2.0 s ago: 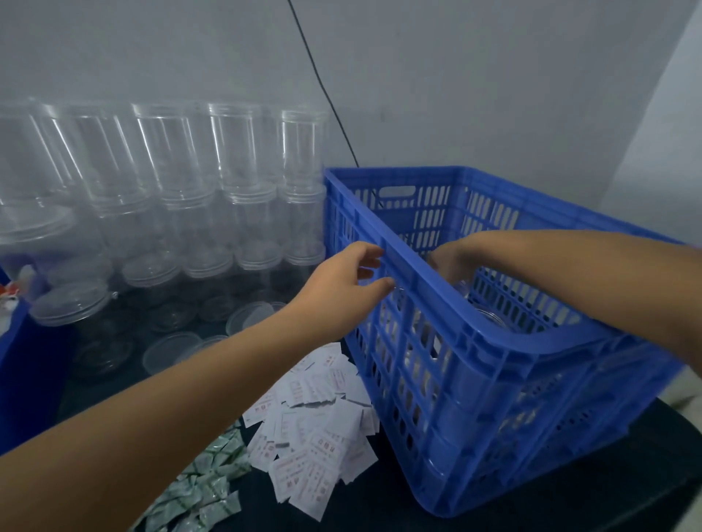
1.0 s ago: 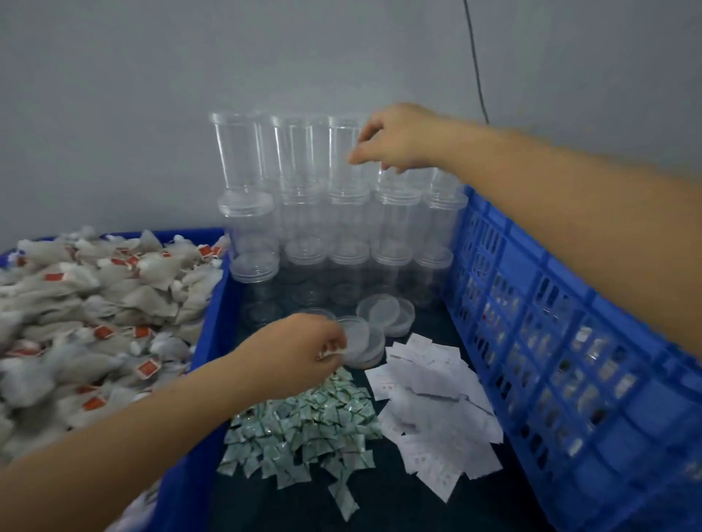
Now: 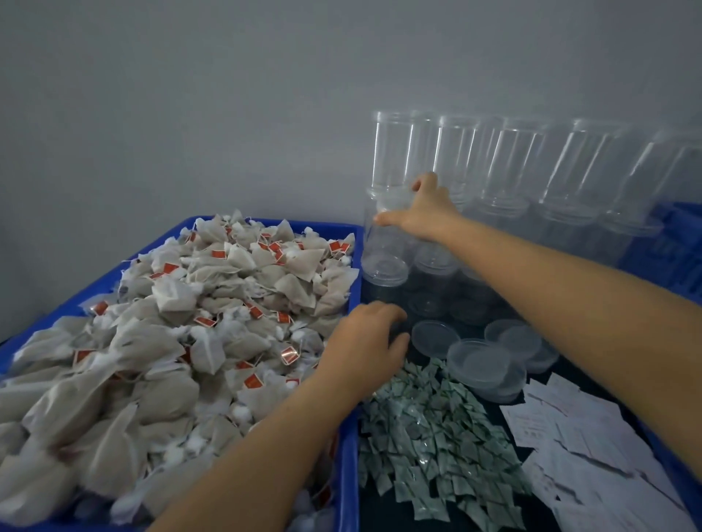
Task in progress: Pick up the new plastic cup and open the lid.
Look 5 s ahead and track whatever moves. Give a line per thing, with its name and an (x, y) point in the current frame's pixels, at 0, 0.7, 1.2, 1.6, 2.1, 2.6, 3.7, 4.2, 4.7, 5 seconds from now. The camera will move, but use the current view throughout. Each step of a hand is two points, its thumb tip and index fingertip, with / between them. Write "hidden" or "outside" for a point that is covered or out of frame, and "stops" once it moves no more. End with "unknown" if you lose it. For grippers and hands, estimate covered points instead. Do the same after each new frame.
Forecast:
clear plastic cup: (389, 230) (464, 363) (461, 362) (464, 365) (473, 378) (483, 365) (485, 423) (430, 317) (420, 302) (423, 307)
clear plastic screw lid: (391, 195) (501, 385) (498, 379) (496, 377) (514, 372) (528, 393) (640, 356) (514, 314) (470, 359) (477, 365)
left hand: (407, 327)/(406, 309) (440, 368)/(496, 345) (441, 359)/(489, 340) (446, 357)/(477, 337) (480, 444)/(462, 340) (454, 374)/(516, 349) (493, 462)/(490, 401) (477, 377)/(411, 296) (459, 357)/(400, 289) (459, 358)/(403, 291)
right hand: (373, 216)/(412, 184) (502, 331)/(463, 378) (498, 331)/(462, 366) (498, 331)/(462, 360) (516, 402)/(480, 321) (550, 353)/(490, 435) (656, 413)/(618, 310) (499, 328)/(532, 307) (423, 330)/(450, 324) (431, 339)/(451, 321)

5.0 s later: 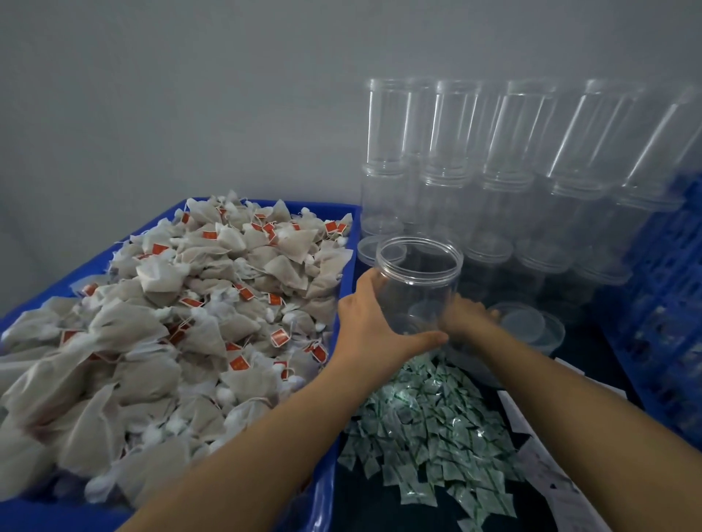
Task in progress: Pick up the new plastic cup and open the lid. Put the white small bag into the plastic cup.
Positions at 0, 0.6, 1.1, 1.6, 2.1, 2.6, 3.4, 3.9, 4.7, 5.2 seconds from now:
clear plastic cup: (415, 287) (430, 322) (396, 413) (383, 488) (384, 487) (387, 497) (390, 506) (390, 503) (387, 490) (384, 486)
clear plastic screw lid: (473, 347) (487, 361) stops
white tea bag with red tag: hidden hidden hidden hidden (258, 323) (404, 427) hidden hidden outside outside
left hand: (449, 341)/(393, 270) (463, 368)/(415, 298) (323, 369)/(319, 289) (199, 338)/(211, 323) (276, 316)/(260, 318) (427, 410)/(417, 406) (381, 482)/(383, 467) unknown
right hand: (427, 321)/(450, 303) (463, 282)/(444, 289) (379, 483)/(403, 351) outside/(392, 418) outside/(392, 430) outside/(398, 429) outside/(400, 426) outside/(396, 422) outside/(393, 436) outside/(393, 429)

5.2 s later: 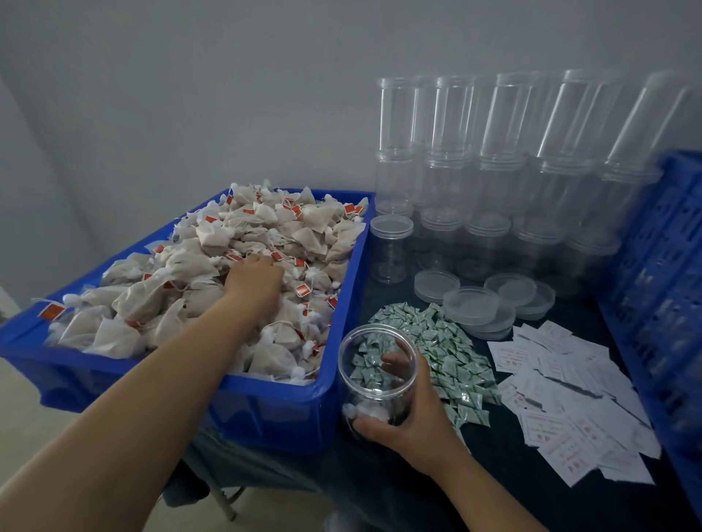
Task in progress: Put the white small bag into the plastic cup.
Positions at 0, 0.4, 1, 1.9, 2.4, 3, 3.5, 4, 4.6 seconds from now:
clear plastic cup: (377, 380) (376, 378) (377, 379) (376, 387) (380, 389) (380, 394) (378, 385) (376, 377) (376, 377)
white tea bag with red tag: hidden hidden (304, 241) (389, 354) (389, 374) hidden hidden (382, 394) (382, 397)
left hand: (273, 286)/(274, 272) (278, 258)/(272, 259) (311, 226)/(303, 224) (395, 339)/(393, 332) (392, 352)/(395, 350) (392, 373)/(387, 382) unknown

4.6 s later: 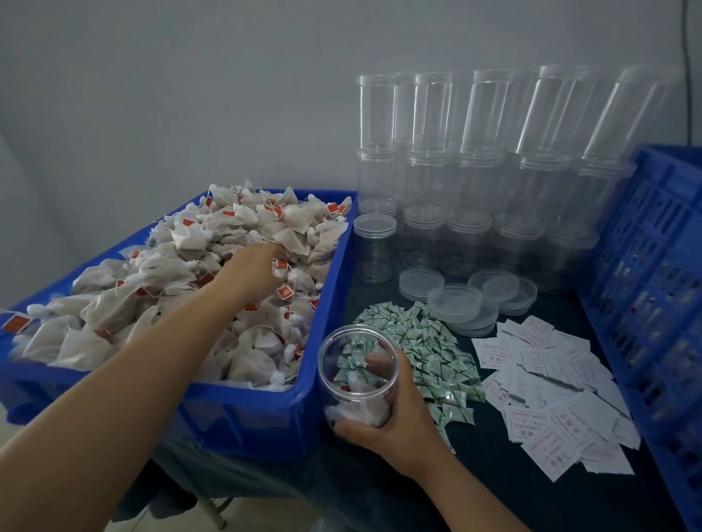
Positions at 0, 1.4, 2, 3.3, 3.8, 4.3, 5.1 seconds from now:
clear plastic cup: (359, 380) (357, 379) (356, 378) (361, 395) (363, 394) (359, 388) (358, 378)
white tea bag with red tag: hidden hidden (289, 280) (373, 371) (372, 388) (369, 391) (365, 396)
left hand: (280, 278)/(283, 249) (285, 291)/(275, 290) (288, 252)/(291, 250) (384, 351)/(391, 343) (376, 371)/(376, 377) (368, 396)/(369, 394) (321, 267)/(343, 256)

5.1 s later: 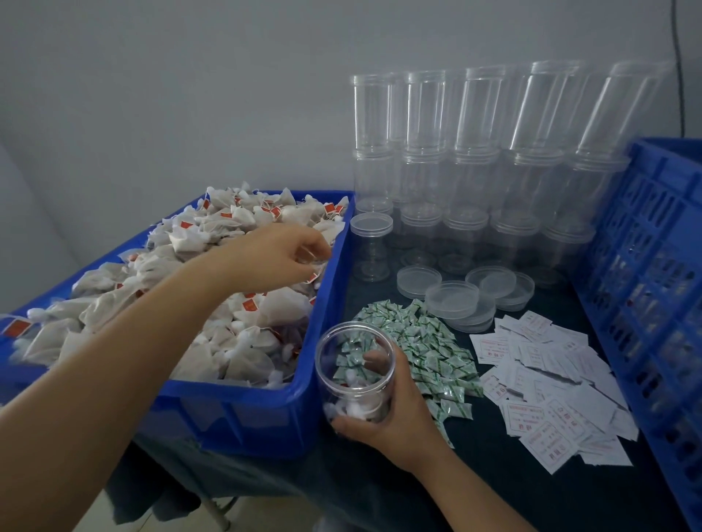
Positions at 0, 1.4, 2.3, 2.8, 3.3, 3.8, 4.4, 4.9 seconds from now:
white tea bag with red tag: (281, 306) (277, 283) (356, 304) (370, 349) (370, 385) (367, 386) stops
left hand: (316, 266)/(338, 255) (292, 280)/(289, 264) (384, 282)/(375, 265) (368, 324)/(372, 313) (353, 363)/(373, 374) (365, 389)/(370, 396) (343, 290)/(357, 291) (280, 323)/(283, 299)

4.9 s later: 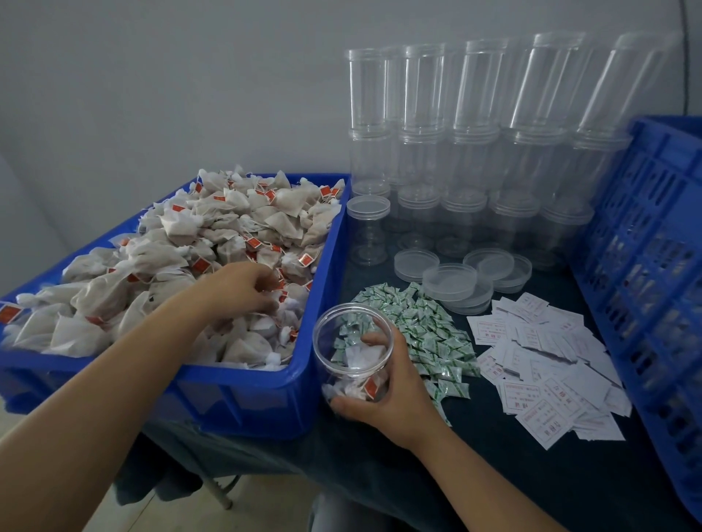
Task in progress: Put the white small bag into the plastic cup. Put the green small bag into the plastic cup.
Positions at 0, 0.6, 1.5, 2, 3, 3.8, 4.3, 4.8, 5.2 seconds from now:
clear plastic cup: (353, 355) (353, 356) (353, 355) (356, 365) (359, 371) (353, 364) (359, 357) (404, 368) (403, 367)
white tea bag with red tag: hidden (274, 303) (316, 252) (368, 327) (371, 358) (355, 362) (359, 359) (401, 370) (400, 368)
left hand: (277, 306)/(279, 283) (278, 310)/(277, 280) (333, 249)/(323, 228) (383, 322)/(377, 299) (367, 337)/(362, 346) (371, 334)/(364, 347) (388, 286)/(390, 284) (386, 316)/(382, 315) (404, 305)/(403, 303)
right hand: (324, 403)/(363, 318) (325, 402)/(364, 318) (329, 406)/(366, 319) (327, 394)/(364, 314) (327, 396)/(363, 312) (330, 399)/(362, 315) (334, 406)/(369, 317) (377, 421)/(412, 331) (375, 419)/(414, 327)

